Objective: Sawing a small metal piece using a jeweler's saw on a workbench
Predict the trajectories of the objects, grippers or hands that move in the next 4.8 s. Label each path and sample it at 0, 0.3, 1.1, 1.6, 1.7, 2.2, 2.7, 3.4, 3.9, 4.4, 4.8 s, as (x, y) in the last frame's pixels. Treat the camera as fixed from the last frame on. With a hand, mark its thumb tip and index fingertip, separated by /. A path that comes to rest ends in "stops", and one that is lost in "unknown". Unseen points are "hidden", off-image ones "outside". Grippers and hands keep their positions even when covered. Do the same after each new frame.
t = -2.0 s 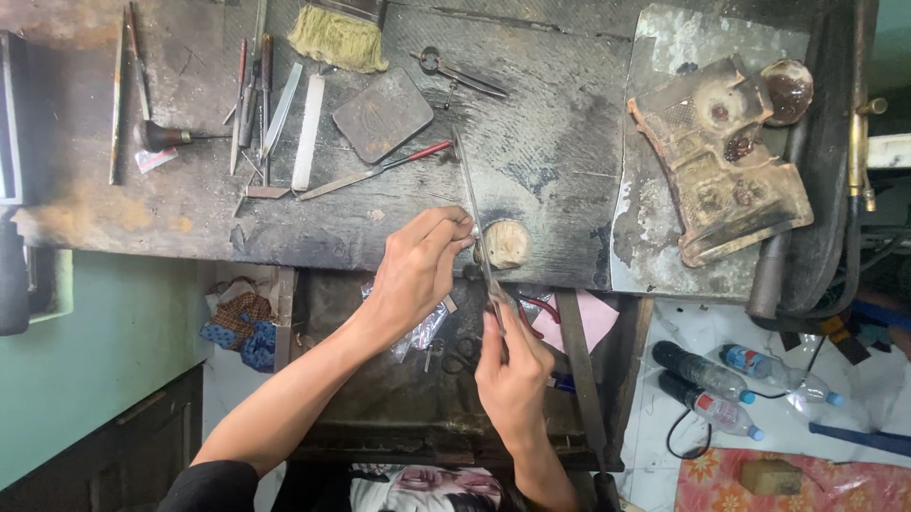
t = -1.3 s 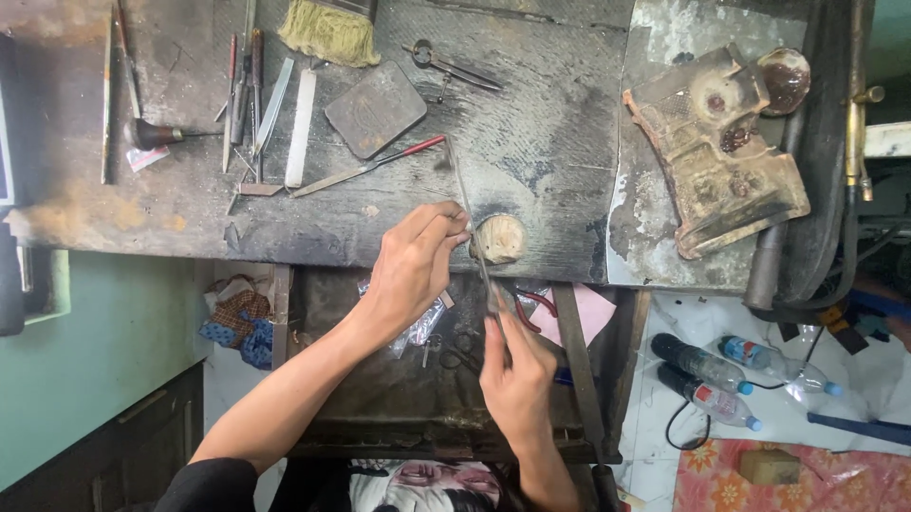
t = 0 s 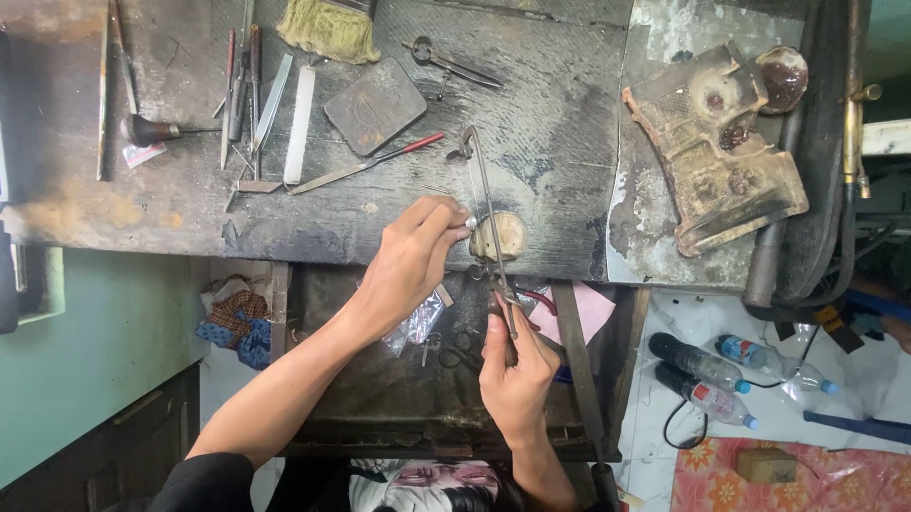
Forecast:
jeweler's saw: (495, 238) (488, 239) (497, 269) (487, 234) (495, 267) (488, 235) (507, 245) (494, 241) (492, 252) (480, 221) (486, 248)
right hand: (496, 321)/(499, 297) (493, 321)/(496, 296) (500, 345)/(500, 319) (490, 311)/(491, 281) (499, 345)/(499, 318) (491, 312)/(492, 286) (504, 334)/(508, 304) (494, 325)/(497, 297) (496, 329)/(498, 303) (486, 308)/(491, 281) (491, 327)/(493, 300)

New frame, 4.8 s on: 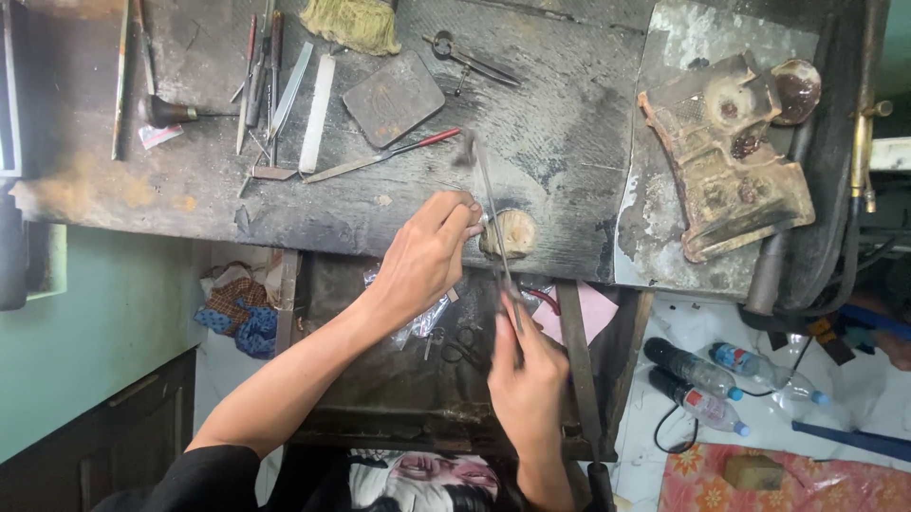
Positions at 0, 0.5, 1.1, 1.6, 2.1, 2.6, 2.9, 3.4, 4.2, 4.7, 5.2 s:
jeweler's saw: (500, 245) (510, 254) (515, 243) (508, 239) (501, 239) (504, 267) (503, 260) (500, 238) (509, 248) (500, 246) (495, 255)
right hand: (501, 323)/(504, 296) (509, 333)/(511, 304) (511, 327)/(512, 298) (506, 321)/(508, 293) (506, 320)/(507, 296) (514, 348)/(518, 324) (511, 339)/(513, 313) (504, 311)/(506, 287) (515, 331)/(520, 310) (504, 327)/(512, 308) (500, 337)/(505, 315)

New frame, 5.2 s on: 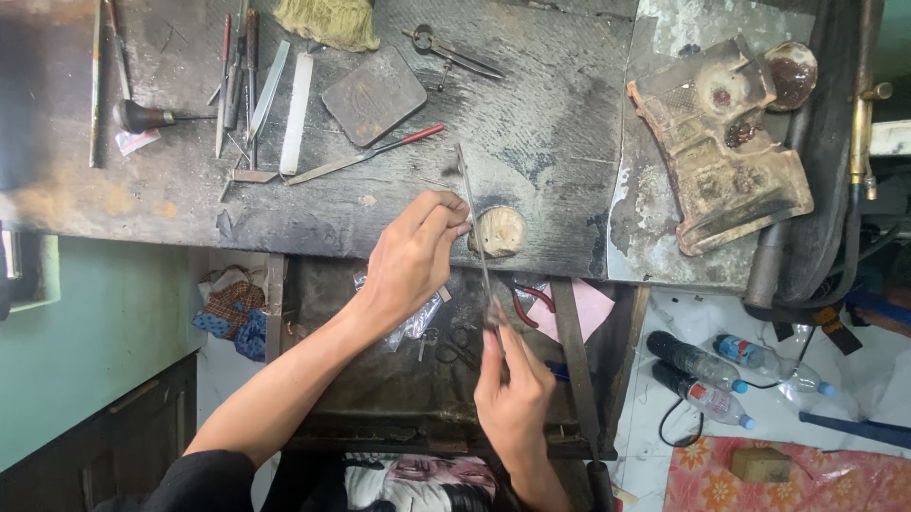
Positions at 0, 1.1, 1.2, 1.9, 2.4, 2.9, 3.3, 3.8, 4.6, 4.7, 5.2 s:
jeweler's saw: (481, 255) (491, 269) (481, 232) (479, 228) (489, 264) (555, 257) (580, 264) (575, 265) (539, 271) (518, 268) (449, 276)
small silver ring: (468, 219) (471, 219) (473, 217) (472, 218) (472, 220) (469, 217) (454, 226) (442, 229) stops
white wax stick: (296, 114) (296, 114) (296, 114) (296, 114) (296, 114) (296, 114) (296, 114) (296, 114) (319, 118) (372, 184) (402, 245)
left hand: (459, 223)/(457, 224) (456, 220)/(456, 225) (454, 221)/(458, 224) (454, 220)/(456, 226) (453, 222)/(456, 228) (461, 225)/(460, 219) (454, 227)/(455, 214) (420, 253)/(417, 242) (309, 171)/(303, 160) (346, 232)/(350, 212) (380, 274)/(392, 269)
right hand: (488, 338)/(493, 315) (499, 353)/(503, 326) (489, 310)/(494, 281) (485, 313)/(493, 287) (490, 344)/(494, 320) (516, 339)/(524, 320) (532, 348)/(538, 331) (528, 349)/(535, 328) (500, 362)/(507, 337) (485, 366)/(492, 341) (456, 364)/(462, 336)

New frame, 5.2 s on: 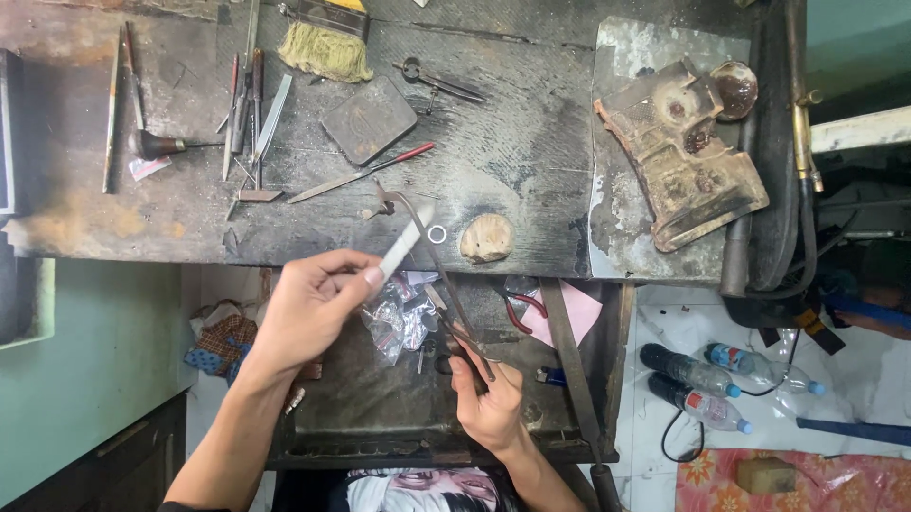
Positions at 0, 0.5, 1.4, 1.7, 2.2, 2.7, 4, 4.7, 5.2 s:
jeweler's saw: (444, 280) (456, 275) (532, 266) (541, 261) (510, 254) (527, 249) (468, 243) (479, 271) (468, 227)
small silver ring: (437, 233) (437, 233) (437, 233) (443, 235) (460, 225) (469, 234) (460, 230) stops
white wax stick: (400, 249) (425, 270) (224, 116) stops
left hand: (380, 277)/(391, 273) (406, 292)/(416, 296) (324, 189)/(312, 176) (445, 241)/(452, 225) (463, 234)/(462, 217) (473, 241)/(471, 240) (452, 231)/(452, 235) stops
right hand: (455, 364)/(459, 336) (463, 358)/(467, 330) (496, 350)/(504, 323) (501, 350)/(508, 325) (492, 338)/(499, 308) (501, 332)/(509, 305) (476, 318)/(485, 299) (486, 349)/(493, 322) (474, 304)/(479, 276)

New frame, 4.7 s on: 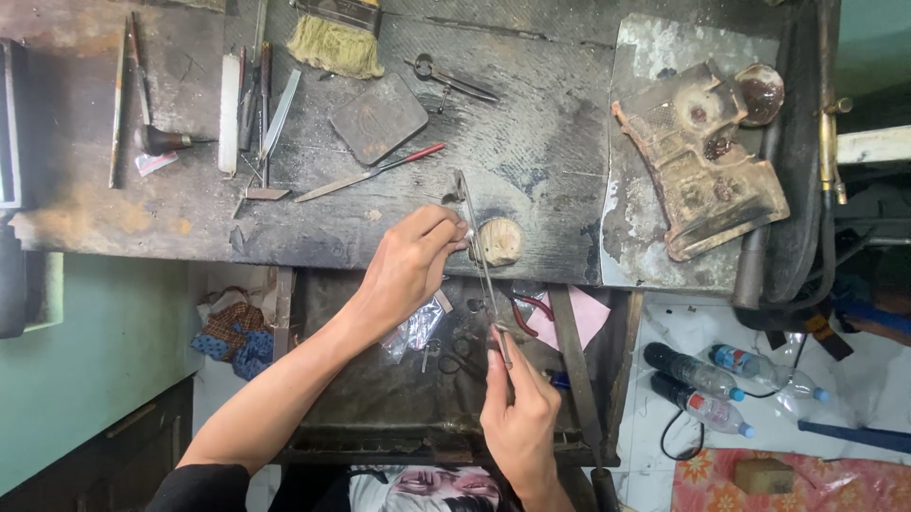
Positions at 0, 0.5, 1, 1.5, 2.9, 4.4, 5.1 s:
jeweler's saw: (487, 279) (477, 234) (479, 258) (502, 270) (482, 258) (474, 244) (473, 236)
right hand: (491, 358)/(500, 331) (480, 313)/(486, 285) (485, 341)/(490, 315) (495, 355)/(497, 326) (486, 337)/(490, 307) (482, 323)/(489, 300) (478, 314)/(489, 290)

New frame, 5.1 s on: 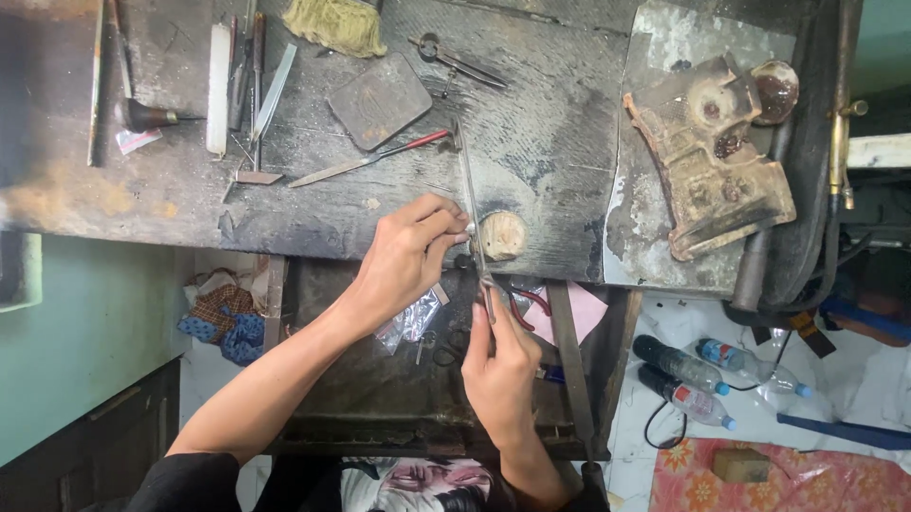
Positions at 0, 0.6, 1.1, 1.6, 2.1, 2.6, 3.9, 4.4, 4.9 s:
jeweler's saw: (475, 230) (490, 265) (480, 237) (483, 259) (482, 237) (482, 252) (485, 272) (489, 265) (482, 249)
right hand: (478, 312)/(490, 287) (492, 354)/(497, 327) (484, 317)/(493, 297) (485, 343)/(496, 320) (482, 319)/(488, 291) (488, 340)/(493, 309) (493, 362)/(498, 333) (492, 352)/(498, 324) (485, 336)/(497, 312)

